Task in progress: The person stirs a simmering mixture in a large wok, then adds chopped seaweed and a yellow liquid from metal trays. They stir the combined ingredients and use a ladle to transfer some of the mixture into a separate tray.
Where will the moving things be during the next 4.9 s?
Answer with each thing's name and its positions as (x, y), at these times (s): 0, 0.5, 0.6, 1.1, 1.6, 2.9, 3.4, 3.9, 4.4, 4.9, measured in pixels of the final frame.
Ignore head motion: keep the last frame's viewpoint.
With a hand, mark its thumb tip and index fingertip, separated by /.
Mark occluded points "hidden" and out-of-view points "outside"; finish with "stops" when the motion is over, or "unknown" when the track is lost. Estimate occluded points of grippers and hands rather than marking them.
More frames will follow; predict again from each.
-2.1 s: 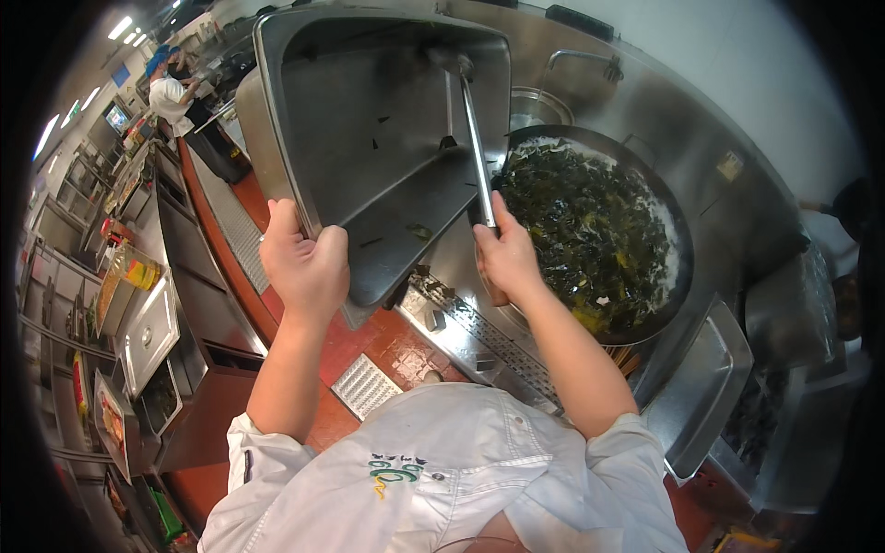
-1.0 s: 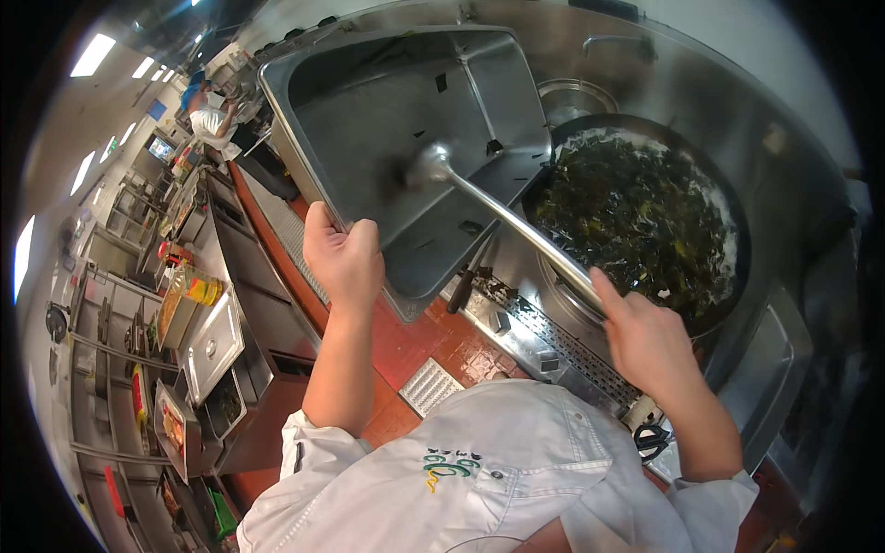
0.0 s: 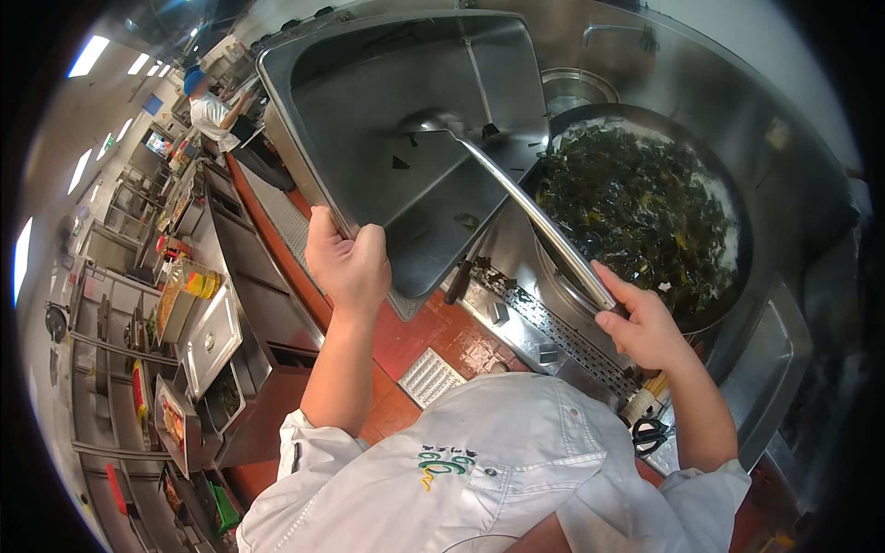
deep rectangular steel tray: (404, 149) (411, 146) (412, 145) (418, 146) (413, 149) (399, 165) (406, 154) (419, 152) (422, 158) (420, 158)
steel ladle with wooden handle: (526, 207) (538, 241) (537, 238) (553, 255) (551, 256) (712, 284) (672, 263) (709, 262) (722, 272) (689, 263)
left hand: (361, 228)/(358, 222) (369, 227)/(365, 214) (371, 228)/(368, 211) (375, 222)/(372, 222) (374, 228)/(374, 223) (350, 225)/(345, 224) (353, 237)/(348, 225) (362, 230)/(359, 217) (364, 229)/(362, 223) (362, 255)/(358, 255)
right hand: (604, 321)/(596, 268) (617, 333)/(606, 279) (615, 339)/(606, 285) (637, 356)/(626, 297) (642, 362)/(632, 300) (727, 384)/(739, 343) (693, 315)/(687, 294) (711, 361)/(724, 318) (706, 337)/(725, 310) (667, 309)/(673, 280)

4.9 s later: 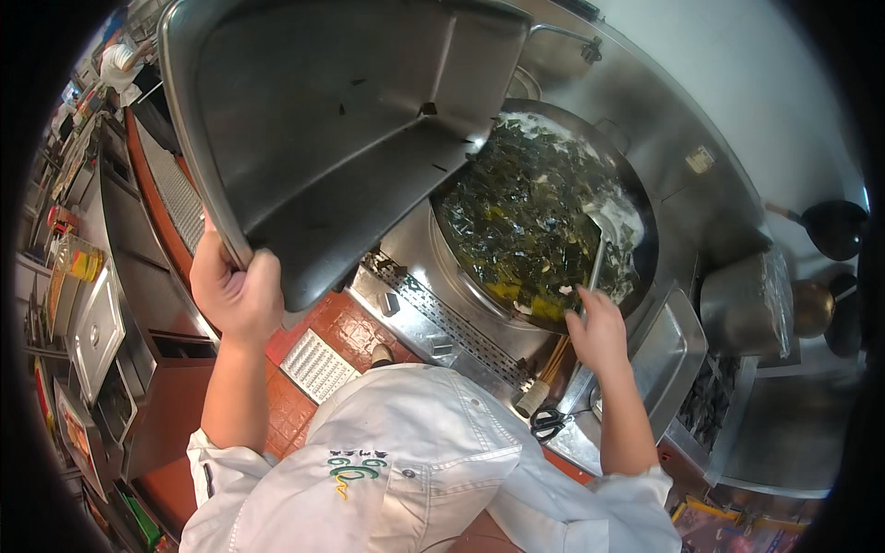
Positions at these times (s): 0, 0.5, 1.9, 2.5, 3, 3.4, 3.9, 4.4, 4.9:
deep rectangular steel tray: (335, 135) (323, 141) (344, 174) (275, 286) (166, 328) (181, 286) (167, 227) (177, 203) (194, 197)
steel ladle with wooden handle: (596, 270) hidden (579, 281) stops
left hand: (253, 250)/(249, 251) (245, 293)/(236, 296) (210, 252)/(204, 235) (224, 414)/(207, 394) (154, 446)/(143, 428) (125, 376)/(121, 361) (116, 310)/(120, 295) (119, 258)/(120, 249) (135, 260)/(133, 249)
right hand: (571, 312)/(580, 284) (444, 127)/(440, 123) (426, 330)/(413, 310) (394, 364)/(367, 303) (180, 350)/(174, 331) (183, 307)/(182, 293) (184, 206)/(184, 197) (245, 199)/(247, 202) (248, 210)/(254, 204)

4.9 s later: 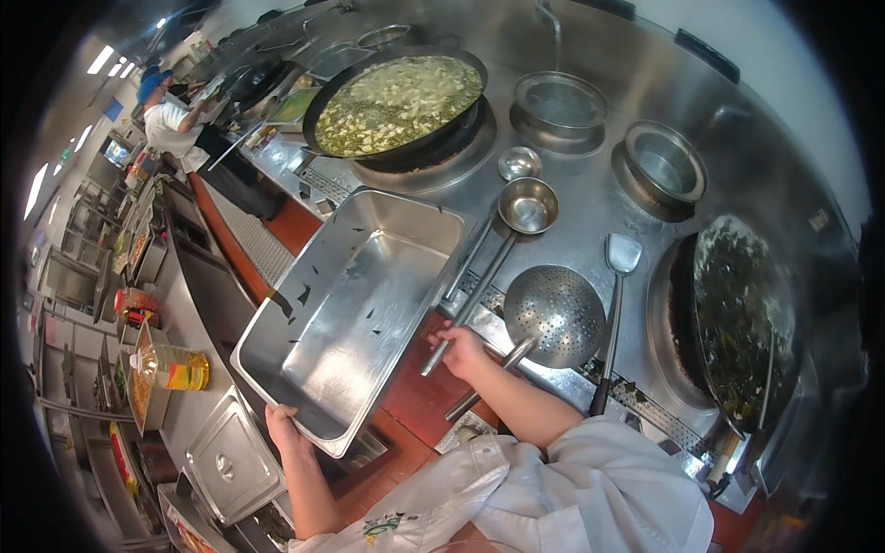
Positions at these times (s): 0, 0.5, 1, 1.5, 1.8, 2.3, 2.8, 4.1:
deep rectangular steel tray: (354, 315) (406, 297) (466, 257) (480, 252) stops
long-handled steel water dipper: (498, 260) (649, 205) (661, 189) (661, 229) (626, 261) (556, 289) (520, 238) (614, 207)
left hand: (293, 411)/(282, 394) (333, 384)/(325, 364) (399, 325)/(392, 309) (497, 236)/(486, 216) (526, 222)/(527, 224) (429, 251)/(431, 230) (431, 229)/(441, 203) (500, 266)/(492, 241)
right hand: (445, 334)/(447, 324) (612, 278)/(636, 260) (642, 206)/(644, 206) (665, 332)/(662, 290) (648, 420)/(646, 357) (645, 459)/(627, 391) (580, 389)/(572, 323) (622, 401)/(643, 352)

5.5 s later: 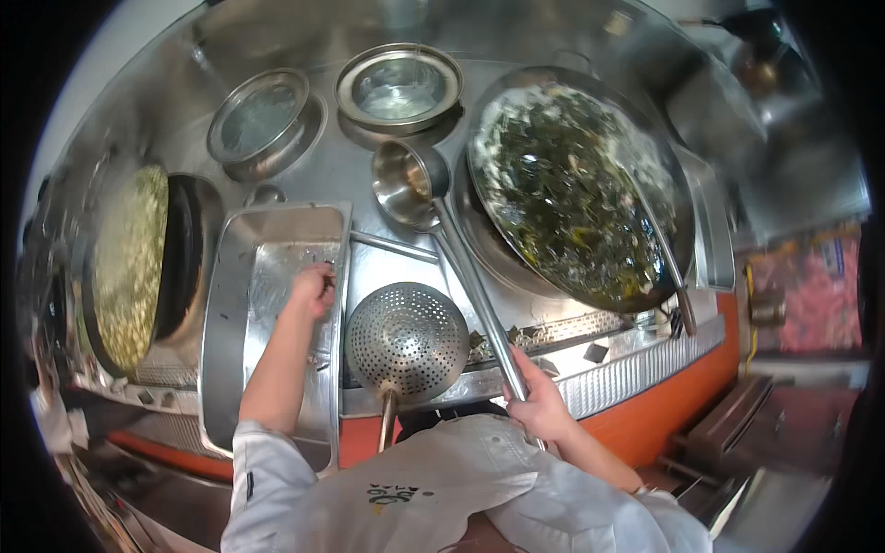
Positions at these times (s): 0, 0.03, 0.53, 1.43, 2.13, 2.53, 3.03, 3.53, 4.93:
deep rectangular steel tray: (277, 332) (277, 332) (277, 332) (277, 332) (277, 332) (271, 364) (208, 379) (220, 410) (276, 365)
long-handled steel water dipper: (454, 246) (456, 248) (461, 284) (421, 297) (409, 245) (417, 259) (417, 259) (417, 259) (414, 243)
left hand: (328, 263)/(335, 265) (321, 254)/(326, 257) (449, 126)/(432, 93) (334, 274)/(334, 267) (235, 439)/(209, 456) (239, 460)/(224, 451) (207, 489)/(204, 499) (237, 526)/(237, 533) (262, 463)/(252, 457)
right hand: (513, 408)/(509, 347) (509, 409)/(506, 348) (502, 420)/(499, 363) (526, 426)/(516, 369) (481, 339)/(480, 309) (331, 383)/(335, 369) (286, 412)/(281, 413) (333, 400)/(322, 375) (472, 323)/(467, 308)

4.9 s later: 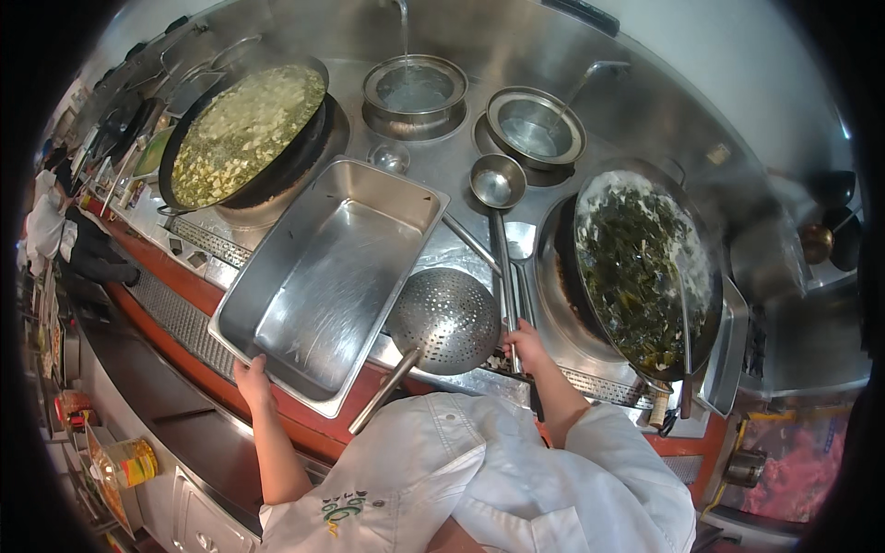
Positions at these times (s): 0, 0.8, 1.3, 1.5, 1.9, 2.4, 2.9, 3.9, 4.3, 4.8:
deep rectangular steel tray: (332, 281) (358, 261) stops
long-handled steel water dipper: (502, 246) (551, 170) (542, 169) (542, 191) (501, 269) (418, 296) (376, 182) (558, 222) (558, 217) (558, 202)
left hand: (260, 356)/(253, 347) (283, 355)/(278, 350) (308, 333)/(299, 317) (372, 306)/(367, 288) (415, 271)/(412, 284) (328, 257)/(326, 247) (299, 244)/(298, 217) (410, 234)/(409, 219) (411, 220)/(402, 206) (438, 204)/(452, 178)
right hand: (509, 337)/(510, 324) (522, 239)/(549, 218) (567, 216)/(563, 209) (597, 283)/(577, 251) (592, 453)/(583, 383) (545, 460)/(518, 396) (447, 317)/(444, 257) (551, 426)/(578, 375) (556, 414)/(581, 363) (559, 397)/(580, 342)

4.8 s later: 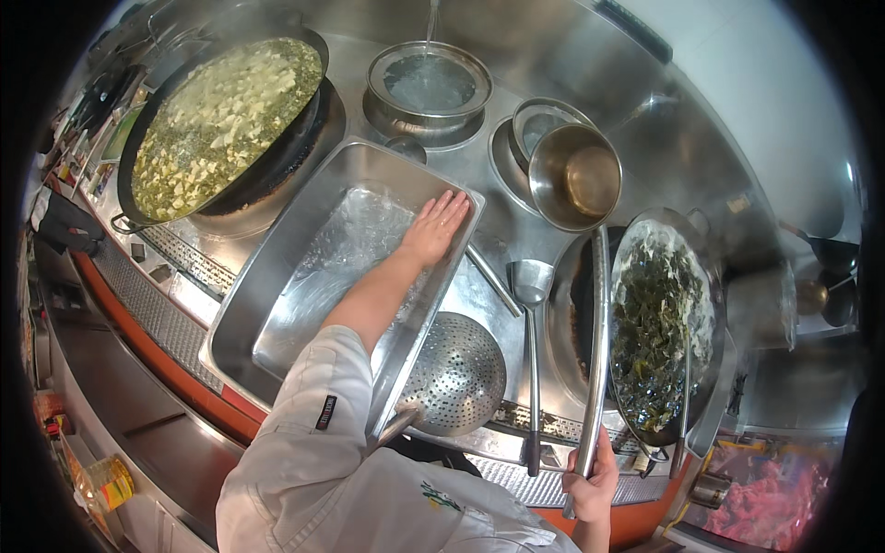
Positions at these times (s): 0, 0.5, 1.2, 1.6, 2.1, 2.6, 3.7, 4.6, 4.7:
deep rectangular steel tray: (343, 283) (343, 283) (343, 283) (343, 283) (343, 283) (343, 283) (279, 304) (281, 354) (279, 347)
long-handled steel water dipper: (600, 270) (585, 279) (573, 292) (559, 316) (575, 304) (525, 301) (539, 339) stops
left hand: (445, 229)/(465, 202) (442, 255)/(446, 229) (367, 250)/(356, 223) (437, 271)/(446, 253) (394, 253)/(393, 222) (310, 402)/(291, 381) (191, 394)/(175, 370) (317, 505)/(328, 525) (316, 504)/(327, 523)
right hand: (568, 478)/(595, 421) (560, 483)/(586, 427) (543, 490)/(569, 437) (535, 501)/(557, 450) (537, 482)/(561, 438) (507, 411)/(527, 380) (347, 385)/(345, 379) (341, 376)/(340, 366) (337, 368)/(326, 347)

